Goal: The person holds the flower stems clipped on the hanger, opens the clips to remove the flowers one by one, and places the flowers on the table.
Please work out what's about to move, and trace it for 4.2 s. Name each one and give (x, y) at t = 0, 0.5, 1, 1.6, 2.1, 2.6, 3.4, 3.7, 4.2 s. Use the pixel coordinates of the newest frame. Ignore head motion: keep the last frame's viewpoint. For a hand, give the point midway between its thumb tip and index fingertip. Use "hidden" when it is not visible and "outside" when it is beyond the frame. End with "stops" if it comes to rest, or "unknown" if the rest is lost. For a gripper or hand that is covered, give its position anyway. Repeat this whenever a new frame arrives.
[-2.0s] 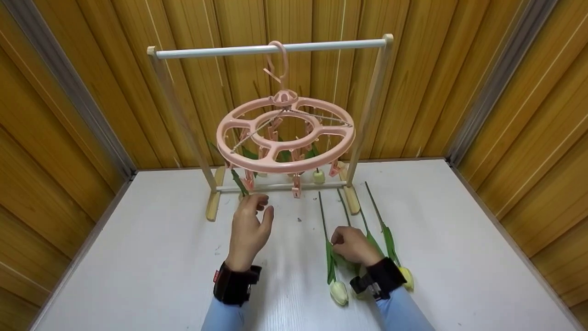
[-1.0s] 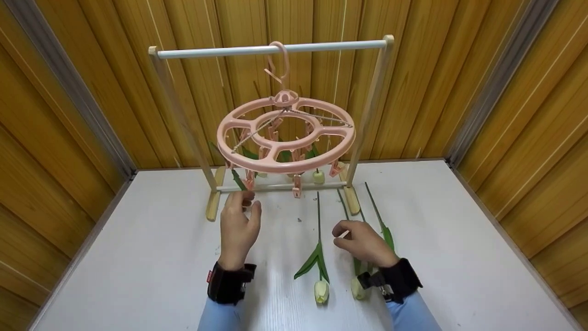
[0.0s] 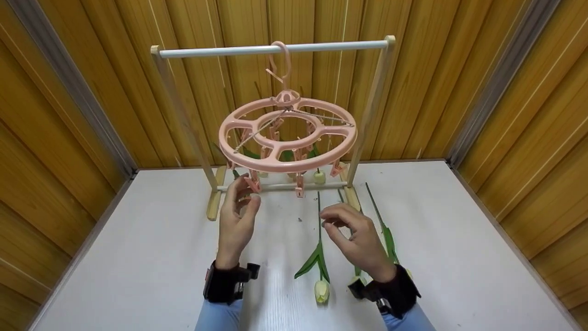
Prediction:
pale peach tulip: (236, 175) (236, 175) (236, 175) (236, 175) (257, 196) (266, 198) (275, 202) (275, 202) (280, 204)
left hand: (259, 187) (270, 191) (276, 191) (286, 199) (256, 194) (258, 187) (267, 189) stops
right hand: (327, 224) (296, 209) (283, 196) (298, 194) (328, 190) (345, 182) (318, 196) (291, 213) (285, 214)

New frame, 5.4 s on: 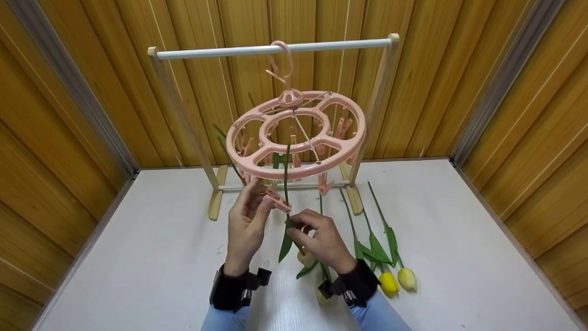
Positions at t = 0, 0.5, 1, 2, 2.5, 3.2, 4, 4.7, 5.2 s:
pale peach tulip: (288, 212) (289, 214) (290, 214) (290, 214) (290, 213) (291, 215) (294, 213) (299, 214) (306, 210)
left hand: (274, 190) (277, 194) (277, 196) (276, 197) (275, 198) (273, 197) (271, 194) (267, 194) (261, 190)
right hand: (291, 230) (293, 230) (293, 230) (292, 231) (292, 230) (293, 230) (295, 230) (300, 229) (307, 227)

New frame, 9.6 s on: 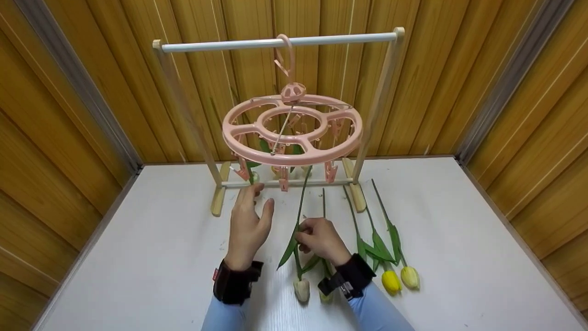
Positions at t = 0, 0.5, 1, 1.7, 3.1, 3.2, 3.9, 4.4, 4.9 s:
pale peach tulip: (299, 225) (295, 227) (293, 232) (294, 237) (287, 243) stops
left hand: (274, 196) (274, 196) (274, 196) (273, 196) (274, 196) (274, 196) (259, 192) (248, 187) (245, 175)
right hand: (301, 239) (301, 240) (303, 243) (301, 248) (293, 251) (293, 251) (305, 232) (315, 223) (323, 214)

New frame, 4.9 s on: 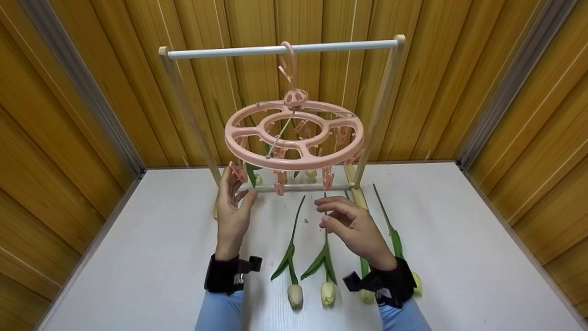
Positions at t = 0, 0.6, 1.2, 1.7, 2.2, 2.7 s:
left hand: (248, 179) (259, 182) (283, 189) (300, 197) (316, 204) (321, 207)
right hand: (325, 218) (328, 213) (318, 211) (312, 212) (321, 208) (326, 205)

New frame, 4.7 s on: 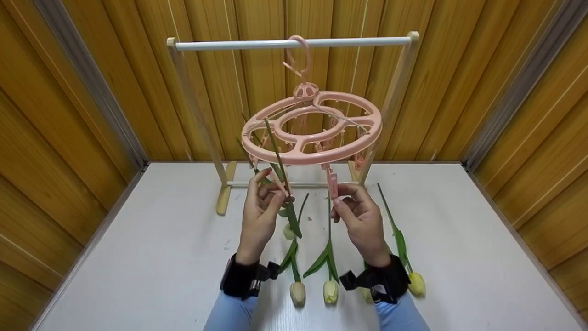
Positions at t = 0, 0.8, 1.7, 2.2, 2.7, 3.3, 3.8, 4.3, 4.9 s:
greenish white tulip: (290, 200) (307, 199) (314, 199) stops
left hand: (282, 183) (297, 190) (298, 191) (297, 189) (296, 185) (296, 187) stops
right hand: (339, 197) (314, 214) stops

